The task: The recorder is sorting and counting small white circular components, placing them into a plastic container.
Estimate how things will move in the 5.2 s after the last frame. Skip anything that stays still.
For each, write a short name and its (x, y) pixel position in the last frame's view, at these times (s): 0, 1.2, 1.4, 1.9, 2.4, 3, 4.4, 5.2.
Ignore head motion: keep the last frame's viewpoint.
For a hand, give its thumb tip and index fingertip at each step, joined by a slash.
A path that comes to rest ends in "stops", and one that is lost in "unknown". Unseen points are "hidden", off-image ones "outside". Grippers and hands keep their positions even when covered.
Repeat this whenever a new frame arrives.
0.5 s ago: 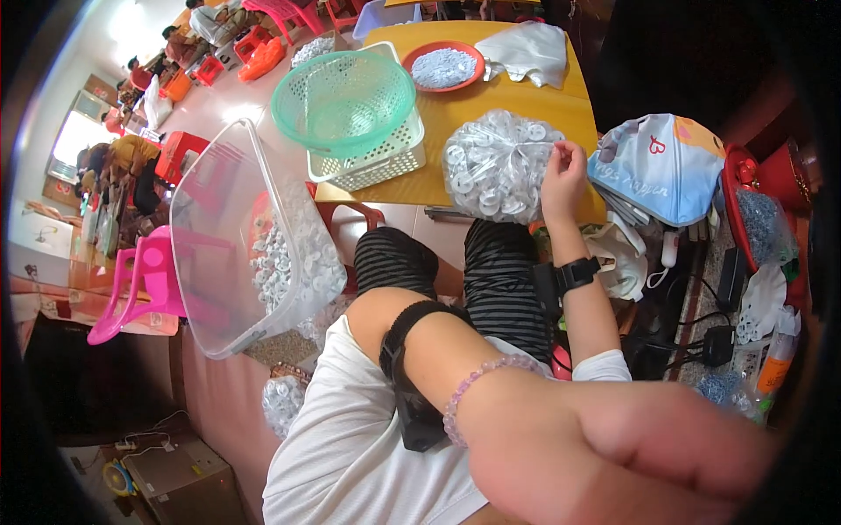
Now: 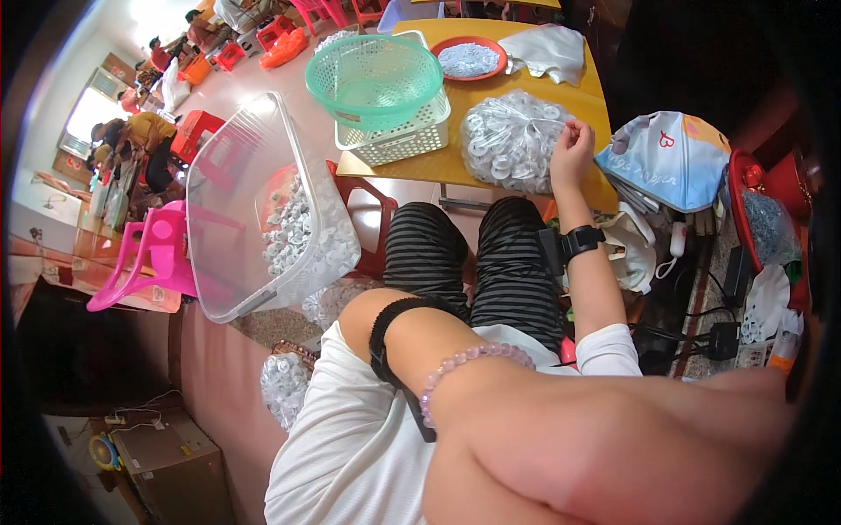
left hand: outside (560, 144)/(564, 136) (558, 144)/(561, 138) (557, 144)/(557, 136) (556, 150)/(556, 145) (552, 151)/(551, 147) (519, 129)/(521, 113) (508, 142)/(501, 139)
right hand: (567, 128)/(571, 123) (569, 141)/(572, 145) (570, 142)/(573, 140) (569, 143)/(571, 138) (566, 150)/(569, 148) (563, 154)/(567, 154) (562, 148)/(569, 148) (565, 151)/(571, 148)

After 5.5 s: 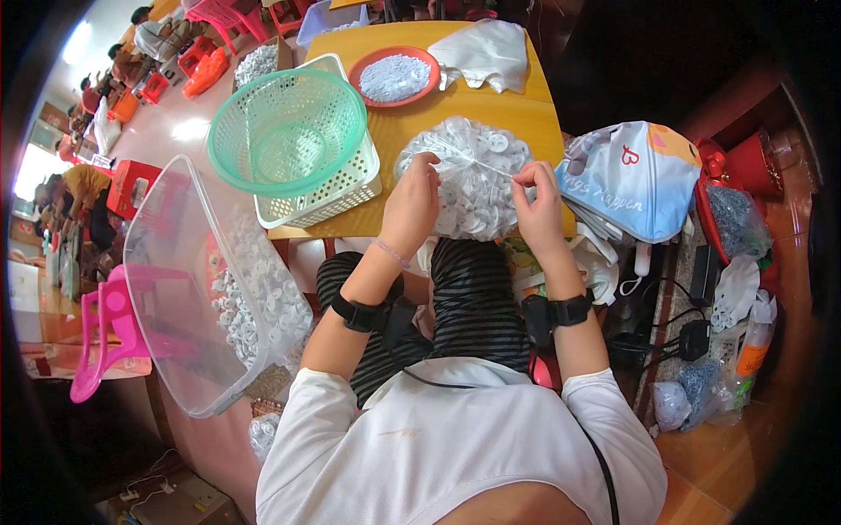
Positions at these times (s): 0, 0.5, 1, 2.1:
left hand: (437, 174)/(435, 168) (435, 172)/(435, 165) (437, 184)/(446, 172) (464, 201)/(474, 185)

